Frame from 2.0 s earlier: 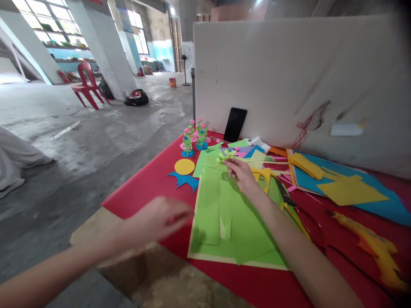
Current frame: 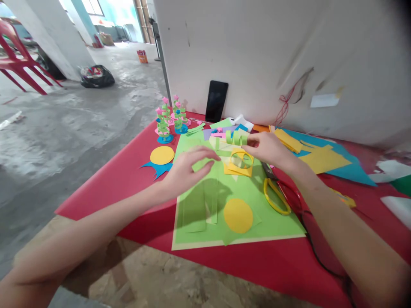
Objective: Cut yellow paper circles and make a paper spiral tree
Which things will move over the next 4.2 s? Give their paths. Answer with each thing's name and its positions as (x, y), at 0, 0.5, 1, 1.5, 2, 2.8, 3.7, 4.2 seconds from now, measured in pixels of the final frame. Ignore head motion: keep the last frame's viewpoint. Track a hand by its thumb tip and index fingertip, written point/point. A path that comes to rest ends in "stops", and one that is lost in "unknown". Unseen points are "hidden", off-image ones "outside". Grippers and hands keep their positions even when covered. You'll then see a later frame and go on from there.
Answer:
green paper spiral: (234, 139) (247, 171) (253, 189) (248, 207) (245, 214) (245, 217) (238, 207) (235, 205)
left hand: (212, 162)/(219, 162) (253, 178)/(253, 163) (260, 199)/(258, 186) (237, 216)/(236, 198) (241, 220)/(239, 201) (248, 221)/(244, 218) (240, 218)/(238, 217) (239, 216)/(240, 218)
right hand: (243, 146)/(246, 151) (267, 175)/(279, 178) (268, 191)/(274, 197) (264, 206)/(266, 210) (257, 211)/(263, 218) (255, 214)/(257, 219) (278, 221)/(273, 220) (245, 220)/(244, 221)

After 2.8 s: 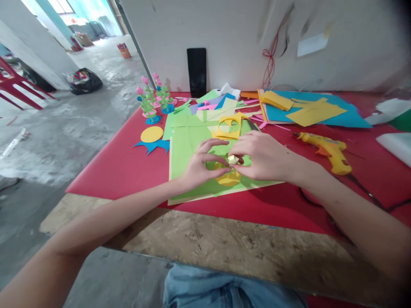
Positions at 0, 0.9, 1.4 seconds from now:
right hand: (236, 162)/(239, 167) (262, 168)/(257, 168) (233, 175)/(232, 176)

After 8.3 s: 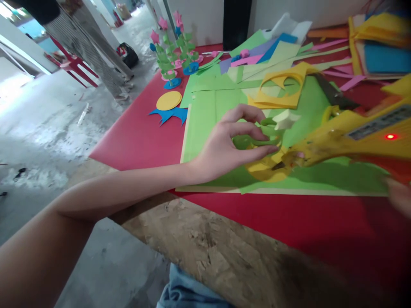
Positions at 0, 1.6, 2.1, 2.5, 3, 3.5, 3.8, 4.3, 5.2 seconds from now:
green paper spiral: (270, 133) (270, 138) (271, 140) (269, 142) (269, 145) (271, 145) (270, 145) (269, 145) (267, 144)
left hand: (278, 151)/(265, 151) (272, 152)/(265, 151) (276, 154)/(271, 152) (273, 155)/(272, 153) (274, 157)/(271, 155) (277, 159)/(271, 155) (276, 158)/(271, 155) (271, 158)/(268, 156) (267, 156)/(273, 154)

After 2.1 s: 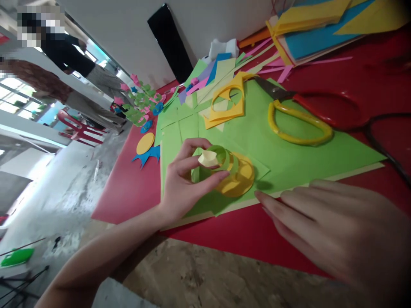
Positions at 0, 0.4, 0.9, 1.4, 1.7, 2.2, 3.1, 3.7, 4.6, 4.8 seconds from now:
right hand: (285, 211)/(263, 201) (283, 207)/(264, 202) (287, 208)/(263, 201) (291, 210)/(260, 199) (297, 212)/(261, 199) (278, 211)/(260, 198) (279, 215)/(257, 195) (279, 220)/(257, 197) (281, 219)/(258, 200) (278, 217)/(256, 198)

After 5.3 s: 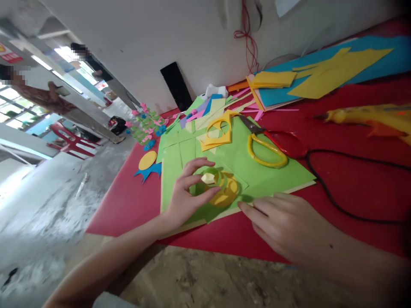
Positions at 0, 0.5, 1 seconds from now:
right hand: (258, 218)/(241, 208) (256, 212)/(242, 205) (256, 210)/(241, 206)

